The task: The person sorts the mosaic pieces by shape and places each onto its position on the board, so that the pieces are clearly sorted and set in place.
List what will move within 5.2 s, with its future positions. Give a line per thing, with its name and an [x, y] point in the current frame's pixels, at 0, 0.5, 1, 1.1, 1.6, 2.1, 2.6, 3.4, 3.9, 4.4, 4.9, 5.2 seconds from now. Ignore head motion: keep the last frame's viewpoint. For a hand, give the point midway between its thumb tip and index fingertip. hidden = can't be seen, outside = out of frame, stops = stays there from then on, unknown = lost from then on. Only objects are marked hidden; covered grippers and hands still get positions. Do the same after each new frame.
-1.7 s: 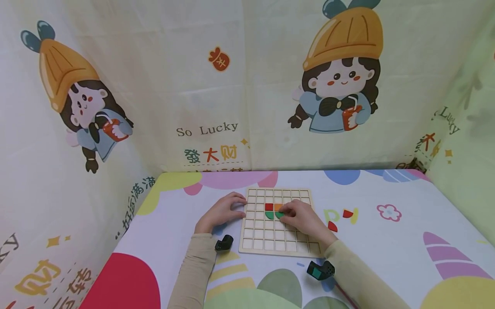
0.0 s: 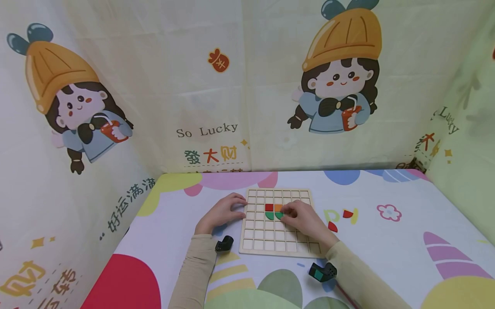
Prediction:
right hand: [281, 218] [294, 212] [328, 211] [335, 212] [349, 217] [349, 219] [346, 223] [347, 221] [347, 222] [346, 220] [343, 215] [341, 215]

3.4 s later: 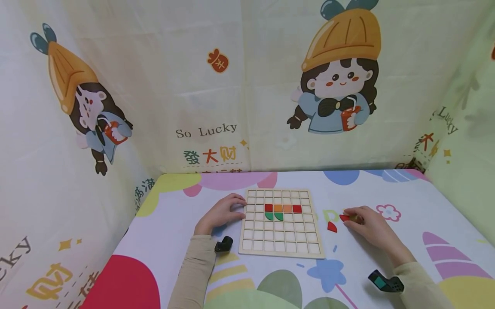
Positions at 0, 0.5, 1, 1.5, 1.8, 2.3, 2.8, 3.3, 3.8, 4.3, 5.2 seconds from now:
red quarter-circle mosaic piece: [345, 218] [344, 218] [344, 215] [340, 212] [337, 213] [333, 210] [330, 208] [323, 207] [314, 203] [305, 203] [295, 206]
right hand: [347, 221] [346, 222] [346, 220] [343, 215] [340, 215] [335, 212] [332, 211] [326, 209] [316, 205] [307, 205] [296, 207]

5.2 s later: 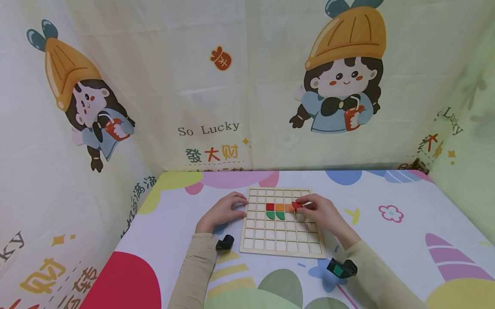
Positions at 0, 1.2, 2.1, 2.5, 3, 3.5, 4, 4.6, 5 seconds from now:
red quarter-circle mosaic piece: [296, 205] [290, 210] [290, 215] stops
right hand: [298, 207] [291, 213] [291, 218] [291, 218] [292, 217] [292, 218] [292, 216] [297, 214] [319, 213]

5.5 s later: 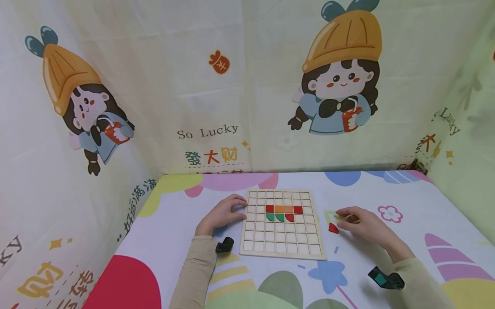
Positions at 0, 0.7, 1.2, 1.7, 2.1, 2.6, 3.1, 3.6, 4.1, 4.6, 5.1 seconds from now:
right hand: [338, 222] [333, 230] [331, 231] [336, 226] [334, 228] [338, 224] [336, 227] stops

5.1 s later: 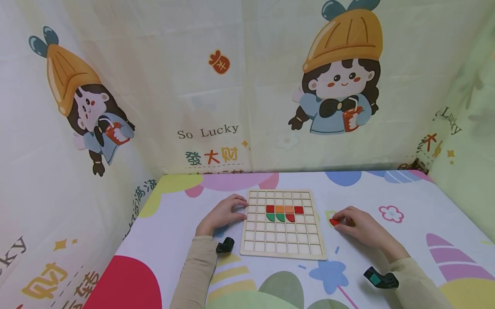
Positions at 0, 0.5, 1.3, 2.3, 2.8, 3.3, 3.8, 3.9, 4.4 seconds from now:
red quarter-circle mosaic piece: [334, 222] [333, 219] [317, 213] [303, 212] [300, 217] [300, 218] [300, 217] [300, 217] hidden
right hand: [336, 226] [334, 223] [318, 216] [304, 214] [302, 219] stops

